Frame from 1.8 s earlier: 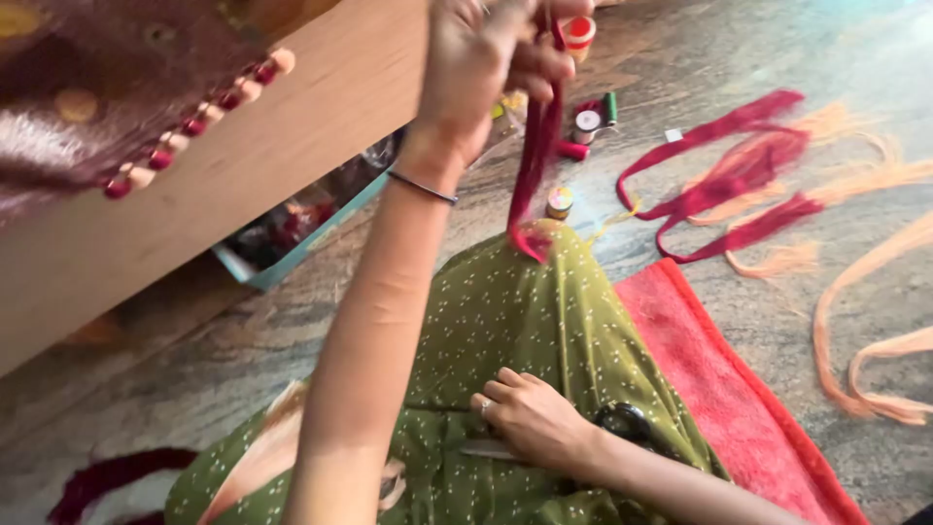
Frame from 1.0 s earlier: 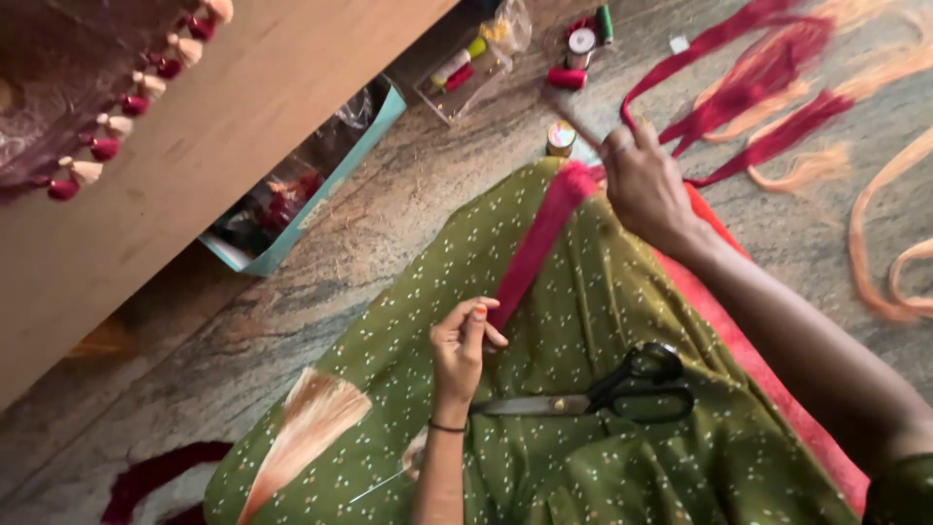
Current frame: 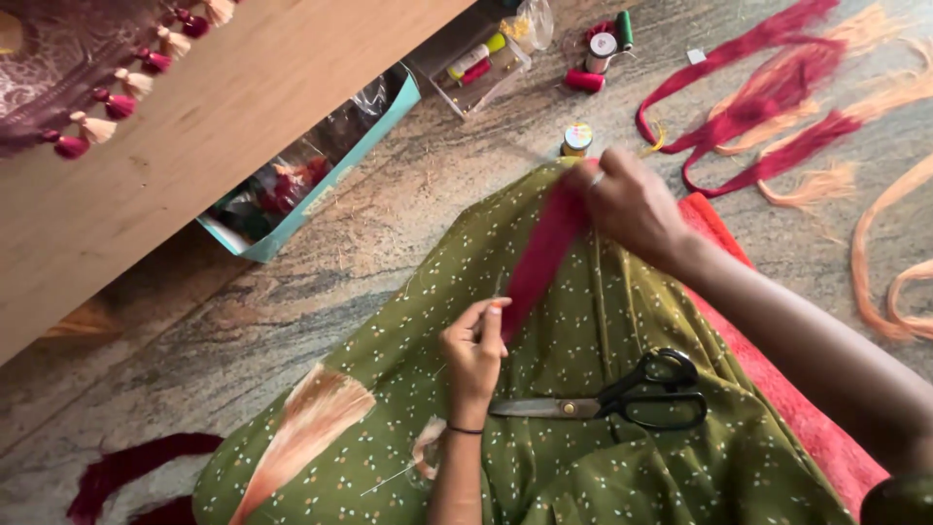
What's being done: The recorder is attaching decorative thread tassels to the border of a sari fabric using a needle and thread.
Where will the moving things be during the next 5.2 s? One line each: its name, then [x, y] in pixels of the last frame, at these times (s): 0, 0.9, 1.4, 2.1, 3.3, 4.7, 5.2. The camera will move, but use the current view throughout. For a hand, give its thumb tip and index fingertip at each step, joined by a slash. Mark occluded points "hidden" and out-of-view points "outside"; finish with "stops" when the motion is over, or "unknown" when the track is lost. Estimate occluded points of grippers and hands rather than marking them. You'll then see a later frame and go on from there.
magenta silk thread bundle: [545, 251] [526, 222] [520, 237] stops
dark brown comb: [547, 157] [566, 129] [576, 114] [548, 158] hidden [581, 153] [633, 95]
steel sewing needle: [499, 287] [475, 278] [440, 292] [441, 300] [416, 315] stops
left hand: [494, 306]/[508, 301] [471, 288]/[471, 277] [438, 297]/[436, 287] [443, 299]/[440, 296] [419, 301]/[414, 297] stops
right hand: [579, 195]/[578, 182] [590, 162]/[591, 155] [606, 158]/[609, 152] [579, 183]/[575, 171] [643, 152]/[642, 144] [630, 185]/[629, 170] [655, 134]/[664, 132]

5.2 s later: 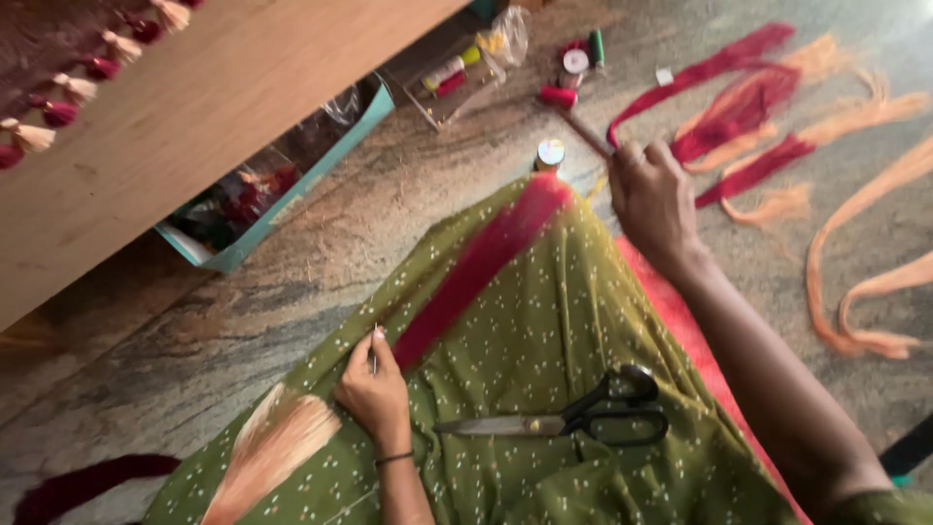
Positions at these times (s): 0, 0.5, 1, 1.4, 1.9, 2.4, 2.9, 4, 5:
magenta silk thread bundle: [474, 268] [466, 265] [461, 264] [473, 262] [463, 274] [465, 270] [470, 272] [482, 266] [451, 243]
dark brown comb: [586, 133] [520, 234] [529, 211] [451, 315] [492, 264] [534, 211] [596, 166] [485, 350] [485, 350]
steel sewing needle: [375, 351] [370, 353] [370, 352] [371, 352] [362, 357] [369, 356] [370, 364] [408, 256] [280, 123]
left hand: [376, 333]/[372, 335] [371, 335]/[368, 334] [371, 333]/[368, 333] [373, 331]/[370, 330] [367, 338]/[366, 336] [371, 338]/[370, 336] [372, 350]/[367, 348] [425, 289]/[432, 269] [521, 302]/[521, 239]
right hand: [607, 170]/[616, 169] [582, 257]/[560, 229] [570, 248]/[559, 220] [527, 310]/[494, 292] [546, 262]/[533, 242] [577, 241]/[564, 223] [626, 213]/[621, 200] [430, 225]/[421, 217] [358, 127]/[354, 131]

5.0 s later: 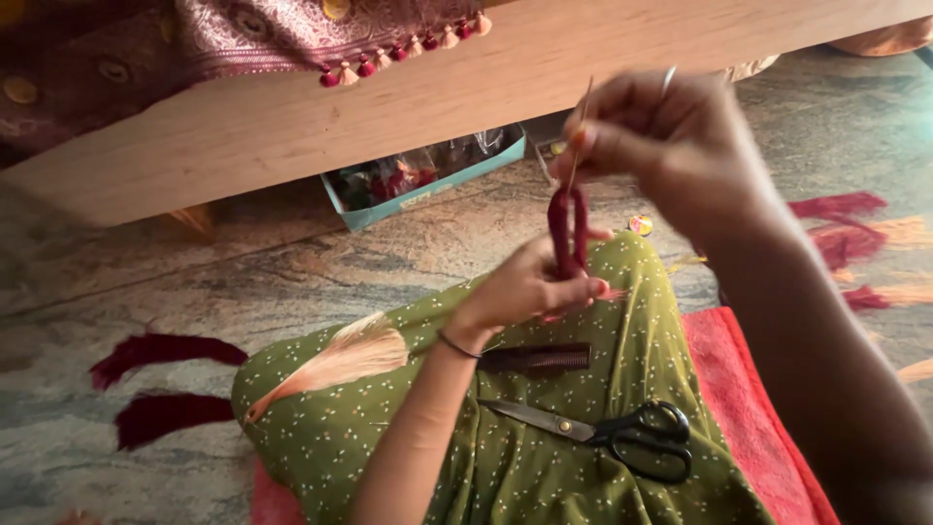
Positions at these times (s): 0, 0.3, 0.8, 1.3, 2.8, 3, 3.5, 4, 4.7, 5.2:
magenta silk thread bundle: [569, 230] [631, 187] [613, 205] hidden [440, 446] stops
peach silk thread bundle: [338, 365] [338, 365] [338, 365] [338, 365] [348, 333] [347, 322] [333, 411] [532, 324] [743, 232] [687, 323]
dark brown comb: [536, 357] [536, 357] [536, 357] [536, 357] [536, 357] [536, 357] [533, 360] [529, 362] [816, 257] [747, 325]
steel sewing needle: [582, 120] [721, 40] hidden hidden outside outside hidden hidden hidden hidden
steel sewing needle: hidden hidden hidden [195, 419] hidden hidden [232, 408] [491, 231] hidden hidden
left hand: [605, 281]/[613, 246] [586, 326]/[583, 330] [536, 260]/[513, 212] [269, 430]/[256, 419] outside outside [254, 454]/[249, 428] [494, 273]/[512, 265] [742, 255]/[746, 267] [674, 350]/[682, 348]
right hand: [580, 134]/[573, 136] [739, 3]/[741, 9] [581, 169]/[576, 154] [306, 363]/[295, 354] [220, 444]/[210, 429] [237, 446]/[241, 437] [198, 454]/[174, 456] [548, 370]/[564, 350] [830, 303]/[823, 304] [773, 350]/[761, 335]

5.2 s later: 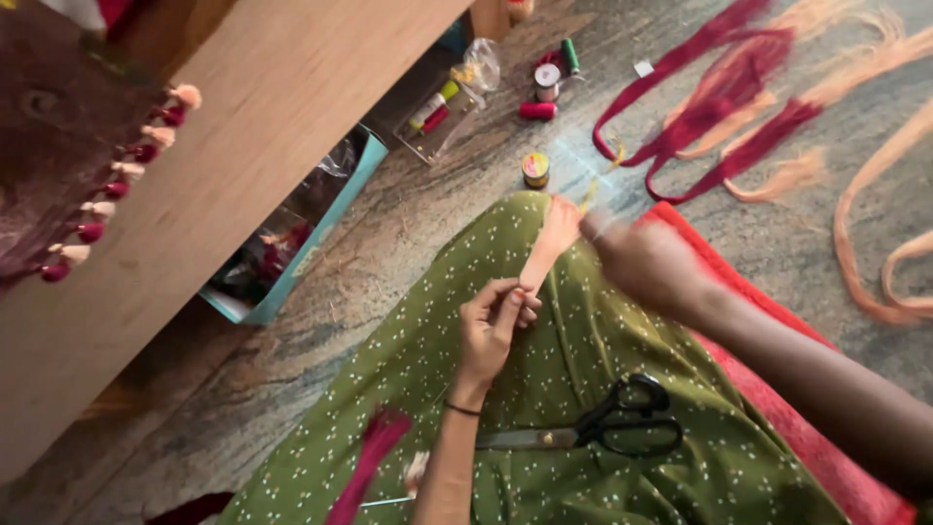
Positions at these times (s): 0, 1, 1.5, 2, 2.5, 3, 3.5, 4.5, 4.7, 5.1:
peach silk thread bundle: [550, 245] [525, 286] [383, 356] [195, 386] [135, 382] [110, 399] [61, 425] [59, 472] [59, 483] [21, 487]
dark brown comb: [590, 227] [592, 158] outside stops
maroon and yellow sari: [66, 139] [66, 139] [66, 139] [66, 139] outside outside outside outside outside outside
steel sewing needle: hidden hidden [332, 306] [160, 314] [92, 305] [73, 317] [49, 325] hidden hidden hidden
left hand: [517, 293]/[528, 286] [474, 349]/[484, 345] [317, 336]/[333, 329] [63, 336]/[85, 324] outside outside outside outside outside outside
right hand: [614, 244]/[600, 234] [647, 170]/[644, 192] [520, 349]/[526, 336] [119, 301]/[109, 301] [62, 341]/[62, 333] [50, 356]/[42, 348] [12, 359]/outside outside outside outside

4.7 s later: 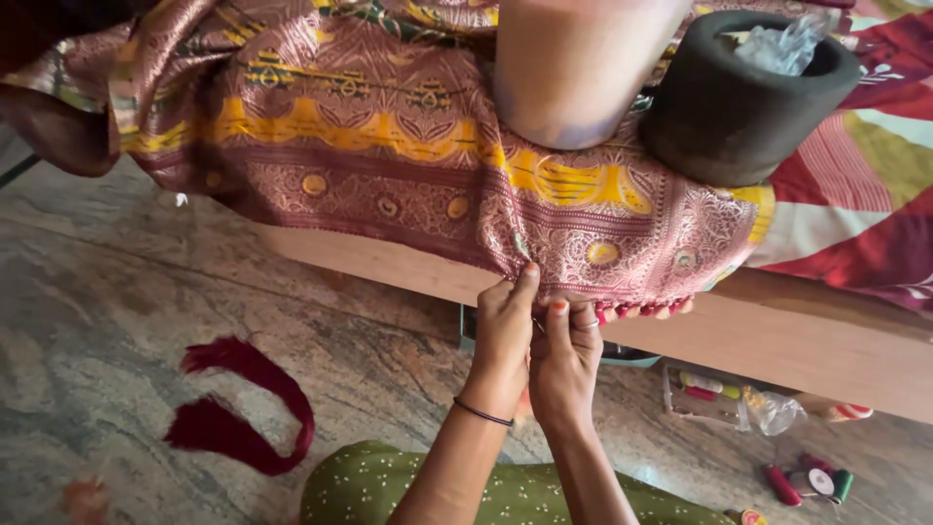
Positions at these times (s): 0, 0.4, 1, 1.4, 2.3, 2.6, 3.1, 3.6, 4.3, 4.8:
peach silk thread bundle: [523, 403] [530, 395] [540, 383] [539, 323] [605, 192] [573, 360] [528, 337] [530, 355] [527, 320] [552, 432]
maroon and yellow sari: [445, 160] [446, 167] [447, 174] [448, 150] [459, 163] [453, 152] [468, 158] [466, 159] [461, 162] [460, 166]
steel sewing needle: hidden hidden hidden hidden hidden hidden hidden hidden [555, 424] [602, 416]
left hand: [530, 269]/[541, 298] [532, 281]/[544, 305] [543, 316]/[554, 304] [534, 278]/[550, 281] [556, 292]/[568, 281] [536, 290]/[522, 279] [536, 291]/[515, 297] [540, 279]/[539, 300] [531, 320]/[554, 338] [506, 355]/[478, 326]
right hand: [563, 304]/[551, 303] [565, 315]/[554, 315] [557, 309]/[554, 297] [562, 243]/[561, 238] [674, 90]/[672, 82] [631, 418]/[637, 419] [558, 310]/[539, 321] [532, 301]/[518, 312] [563, 446]/[540, 440] [615, 414]/[601, 402]

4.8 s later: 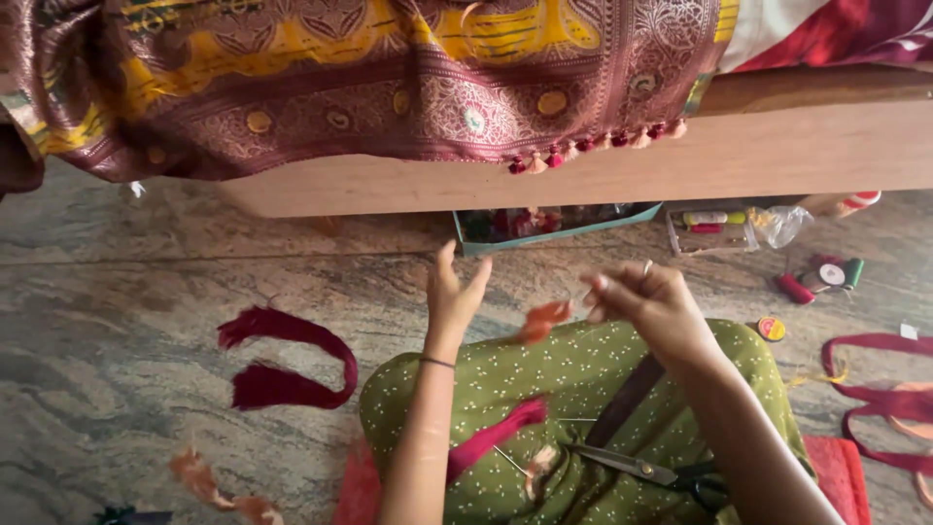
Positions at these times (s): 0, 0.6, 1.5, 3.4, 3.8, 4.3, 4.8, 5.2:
peach silk thread bundle: [542, 321] [538, 296] [492, 206] [522, 67] [499, 271] hidden hidden hidden
maroon and yellow sari: [386, 80] [384, 77] [380, 60] [386, 72] [387, 72] [381, 69] stops
steel sewing needle: [586, 293] [507, 196] hidden hidden hidden hidden [573, 285] hidden
left hand: [487, 264]/[454, 244] [486, 183]/[490, 185] [510, 186]/[508, 159] [505, 191]/[513, 176] [490, 196]/[473, 199] [487, 200]/[472, 203] [490, 196]/[499, 209] [488, 209]/[487, 201]
right hand: [597, 288]/[583, 281] [510, 213]/[510, 205] [517, 178]/[515, 167] unknown

